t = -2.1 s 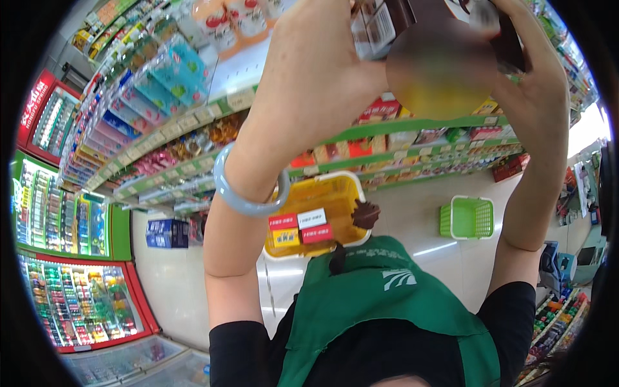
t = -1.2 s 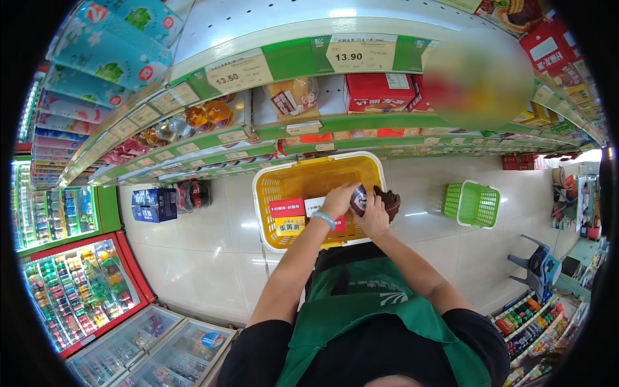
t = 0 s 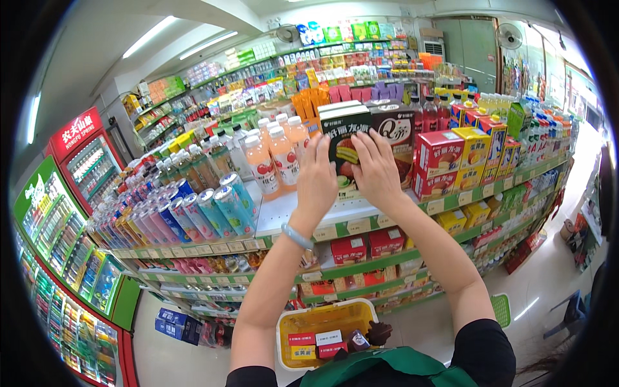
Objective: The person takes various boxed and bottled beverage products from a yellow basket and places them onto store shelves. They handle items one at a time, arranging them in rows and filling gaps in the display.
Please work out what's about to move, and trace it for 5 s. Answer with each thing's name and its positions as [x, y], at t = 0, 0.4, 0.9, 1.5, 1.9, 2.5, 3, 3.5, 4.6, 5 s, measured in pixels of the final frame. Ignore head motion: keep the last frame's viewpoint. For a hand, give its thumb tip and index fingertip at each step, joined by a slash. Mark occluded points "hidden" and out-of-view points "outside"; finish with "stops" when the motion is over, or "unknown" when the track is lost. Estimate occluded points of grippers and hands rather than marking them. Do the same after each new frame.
green Orion pie box: [346, 155] [353, 154] [364, 172] [325, 289] [331, 320] [333, 330] [328, 324] stops
brown Q cake box: [397, 143] [397, 143] [397, 143] [397, 143] [397, 143] [397, 143] [397, 143] [389, 152] [356, 266] [364, 307]
left hand: [332, 166]/[328, 140] [335, 145]/[327, 120] [356, 184]/[341, 142] [313, 304]/[309, 278] [320, 328]/[322, 313] [323, 335]/[325, 324] [354, 232]/[354, 212] [378, 139]/[367, 112] [334, 288]/[330, 244] [356, 311]/[359, 292]
right hand: [360, 167]/[357, 139] [366, 138]/[358, 114] [375, 177]/[375, 130] [345, 298]/[331, 275] [344, 325]/[335, 311] [345, 335]/[338, 327] [367, 222]/[364, 205] [399, 129]/[396, 108] [377, 279]/[365, 252] [371, 317]/[371, 297]

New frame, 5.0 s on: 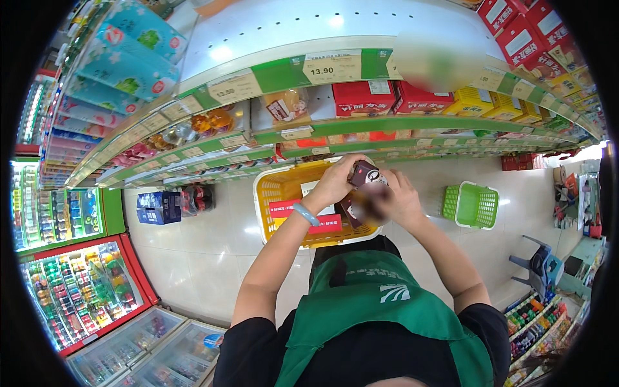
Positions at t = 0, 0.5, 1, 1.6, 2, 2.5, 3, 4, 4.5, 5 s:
brown Q cake box: [368, 178] [353, 186] [351, 195] [349, 185] stops
green Orion pie box: outside outside outside outside outside outside [391, 43] [286, 191] [284, 193] [297, 215]
left hand: [357, 185]/[364, 158] [342, 184]/[352, 169] [343, 192]/[349, 179] unknown
right hand: [377, 196]/[382, 170] [354, 203]/[361, 185] [356, 202]/[356, 191] unknown

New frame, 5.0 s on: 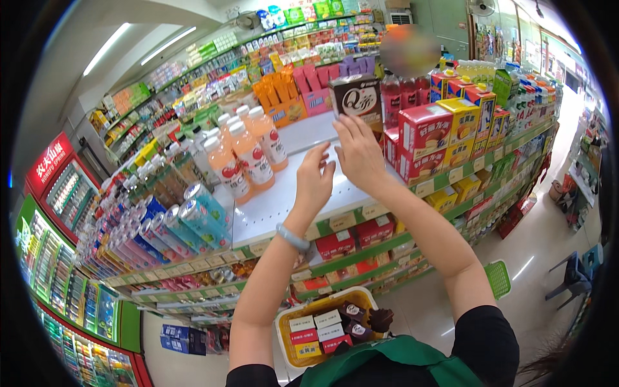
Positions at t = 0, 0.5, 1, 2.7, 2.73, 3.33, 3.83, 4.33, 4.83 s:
brown Q cake box: [359, 111] [358, 124] [274, 153] [325, 328] stops
brown cleaning cloth: [381, 319] [381, 319] [381, 319] [380, 319] [379, 319] [334, 281] [301, 179] [321, 154] [340, 153]
left hand: [332, 165]/[327, 144] [357, 129]/[341, 109] [265, 195]/[246, 161] [365, 330]/[362, 327] [368, 329]/[363, 325] [346, 284]/[334, 261] [284, 189]/[283, 165] [307, 178]/[314, 163] [347, 146]/[331, 130]
right hand: [344, 146]/[339, 122] [364, 106]/[356, 81] [317, 175]/[316, 114] [398, 313]/[397, 309] [398, 313]/[396, 309] [356, 268]/[341, 261] [332, 192]/[325, 170] [326, 170]/[323, 167] [333, 180]/[334, 173]

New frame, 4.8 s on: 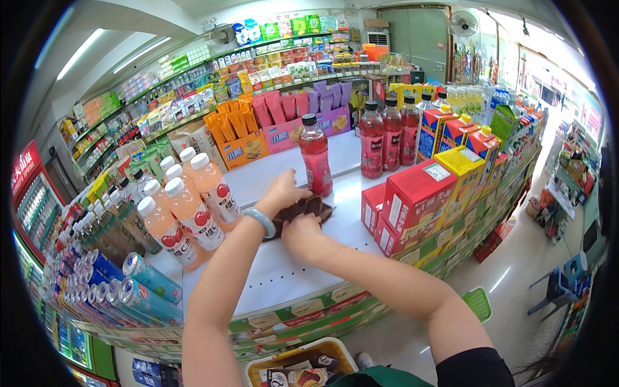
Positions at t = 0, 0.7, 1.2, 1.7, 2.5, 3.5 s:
brown cleaning cloth: [302, 213] [292, 222] [295, 192] [310, 254] [266, 263] [255, 264]
red drink bottle: [315, 157] [347, 145] stops
peach drink bottle: [217, 193] [217, 193] [217, 193] [217, 193] [217, 193] [258, 175]
left hand: [311, 195]/[292, 173] [356, 177]/[341, 154] [285, 211]/[294, 198] [291, 284]/[302, 270] [246, 280]/[243, 263] [242, 278]/[236, 266]
right hand: [294, 239]/[295, 229] [286, 247]/[284, 226] [303, 203]/[300, 195] [325, 276]/[312, 264] [258, 252]/[258, 242] [235, 194]/[259, 172]

